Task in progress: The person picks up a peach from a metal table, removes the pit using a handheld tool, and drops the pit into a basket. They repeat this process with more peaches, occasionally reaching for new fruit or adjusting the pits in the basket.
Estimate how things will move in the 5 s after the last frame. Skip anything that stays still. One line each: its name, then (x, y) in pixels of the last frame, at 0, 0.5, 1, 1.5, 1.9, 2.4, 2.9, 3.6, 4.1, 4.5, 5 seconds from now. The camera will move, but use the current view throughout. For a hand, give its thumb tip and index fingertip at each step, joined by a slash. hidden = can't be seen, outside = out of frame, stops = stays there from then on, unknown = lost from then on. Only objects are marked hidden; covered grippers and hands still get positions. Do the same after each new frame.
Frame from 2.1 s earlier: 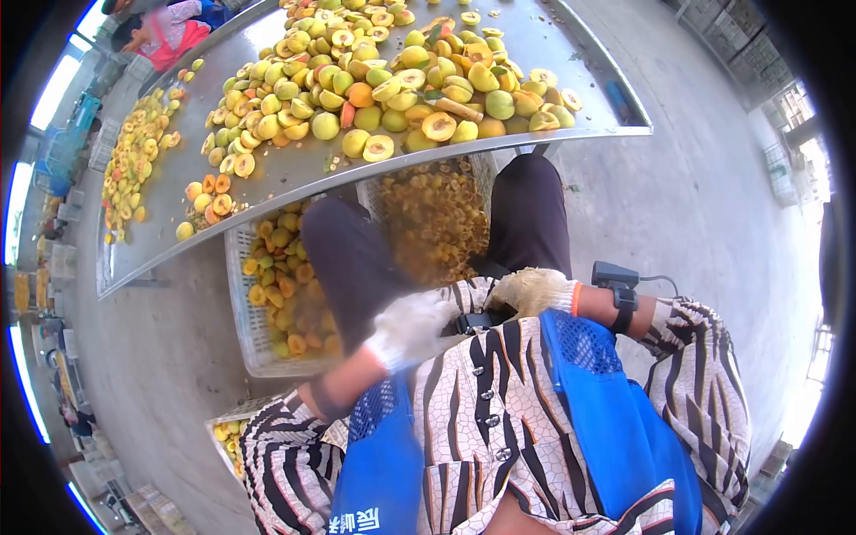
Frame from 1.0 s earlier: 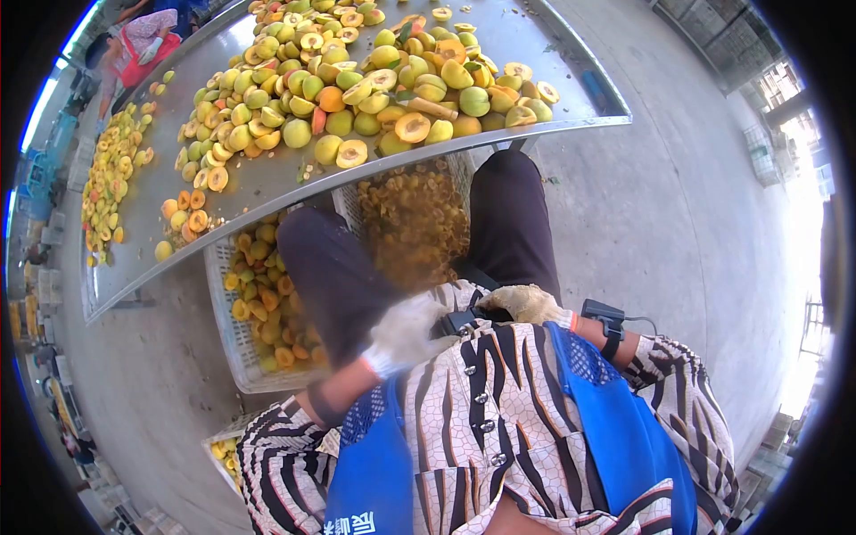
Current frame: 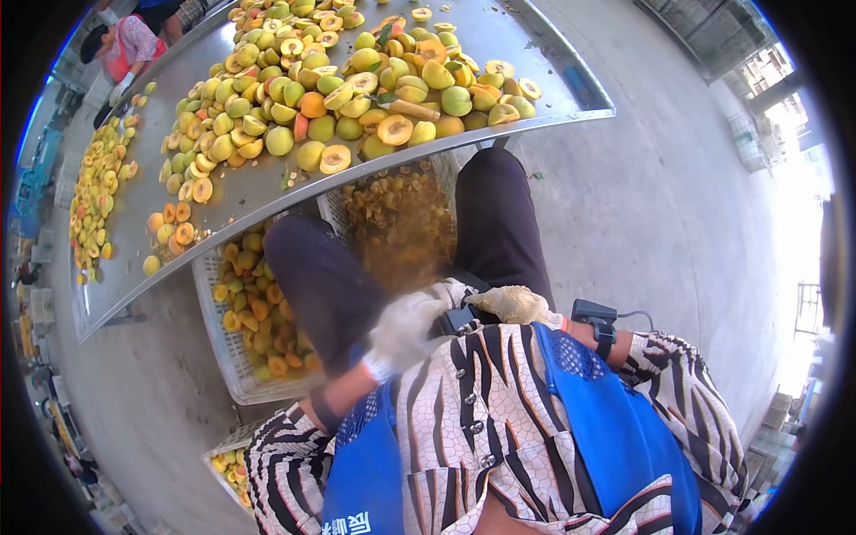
left hand: (454, 340)/(445, 306) (453, 335)/(458, 305) (453, 340)/(451, 311) (466, 339)/(467, 307) (451, 341)/(448, 308) (457, 337)/(453, 304) (456, 338)/(451, 298) (423, 352)/(421, 321) (420, 351)/(420, 319) (420, 355)/(417, 323) (418, 353)/(418, 316)
right hand: (475, 319)/(473, 309) (474, 318)/(479, 316) (476, 326)/(484, 324) (474, 321)/(475, 314) (482, 330)/(471, 316) (466, 311)/(469, 301) (466, 312)/(473, 309) (459, 333)/(441, 314) (462, 339)/(438, 317) (464, 342)/(436, 320) (471, 324)/(451, 294)

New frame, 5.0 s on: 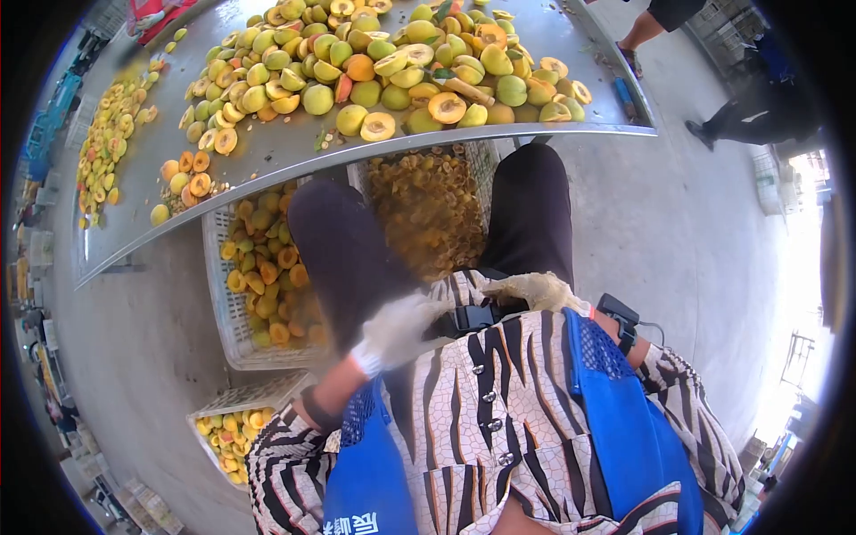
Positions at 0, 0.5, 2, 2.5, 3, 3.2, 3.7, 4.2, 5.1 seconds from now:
yellow peach half: (350, 120) (350, 120) (317, 108) (365, 150) (399, 161) (394, 169) (348, 179) (344, 184) (345, 190)
wooden-handled pitting tool: (459, 86) (459, 86) (527, 86) (475, 151) (452, 129) (509, 78) (504, 91) (505, 88) (498, 94)
left hand: (445, 342)/(449, 304) (310, 230)/(292, 207) (290, 98)/(316, 90) (331, 123)/(357, 112) (369, 130)/(395, 123) (365, 136)/(390, 128) (318, 151)/(346, 145) (317, 156)/(344, 151) (314, 162)/(344, 155)
right hand: (506, 320)/(486, 286) (603, 169)/(602, 150) (523, 83)/(512, 65) (471, 168)/(465, 140) (561, 183)/(524, 198) (603, 181)/(594, 208) (551, 235)/(561, 219) (515, 108)/(516, 96) (490, 99)/(499, 88)

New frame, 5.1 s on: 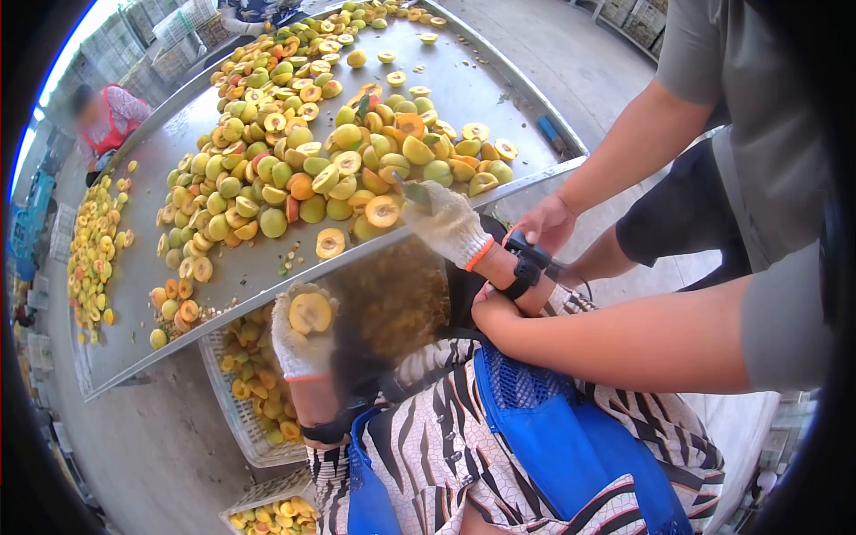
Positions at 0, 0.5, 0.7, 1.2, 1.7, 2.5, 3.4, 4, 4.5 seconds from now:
yellow peach half: (310, 313) (311, 314) (312, 315) (314, 315) (328, 313) (355, 309) (347, 311) (332, 312) (325, 316)
wooden-handled pitting tool: (417, 195) (413, 197) (410, 202) (409, 207) (395, 216) (400, 224) (397, 253) (363, 307) (352, 317)
left hand: (279, 297)/(301, 287) (280, 297)/(302, 288) (281, 298)/(301, 288) (283, 298)/(302, 288) (301, 290)/(315, 280) (338, 286)/(348, 277) (310, 292)/(337, 281) (293, 296)/(317, 284) (284, 305)/(309, 292)
right hand: (407, 208)/(416, 192) (405, 210)/(410, 192) (404, 215)/(410, 198) (402, 219)/(411, 202) (391, 224)/(396, 207) (445, 309)/(451, 297) (389, 268)/(394, 254) (371, 322)/(367, 306) (367, 326)/(362, 314)

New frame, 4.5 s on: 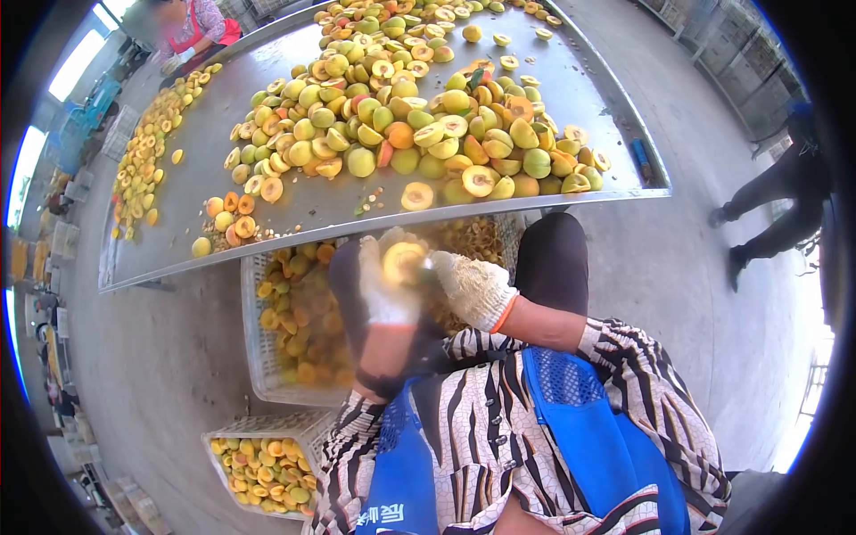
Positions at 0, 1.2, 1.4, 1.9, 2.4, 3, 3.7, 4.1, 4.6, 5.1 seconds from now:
yellow peach half: (404, 263) (385, 263) (388, 261) (389, 263) (384, 254) (405, 273) (318, 264) hidden hidden hidden
wooden-handled pitting tool: (429, 272) (400, 281) (399, 282) (404, 277) (394, 277) (422, 298) (463, 249) (463, 244) (465, 256) (471, 255)
left hand: (364, 241)/(395, 234) (325, 363)/(335, 352) (339, 360)/(349, 359) (328, 361)/(324, 356) (355, 229)/(382, 234) (387, 240)/(407, 252) (292, 242)/(306, 237) (250, 257)/(249, 253) (271, 257)/(273, 253) (263, 287)/(270, 281)
right hand: (443, 285)/(440, 272) (408, 301)/(407, 277) (407, 301)/(405, 281) (407, 299)/(407, 295) (397, 309)/(395, 308) (435, 313)/(444, 317) (453, 268)/(457, 270) (454, 260)/(454, 268) (459, 275)/(460, 270) (458, 269)/(461, 269)

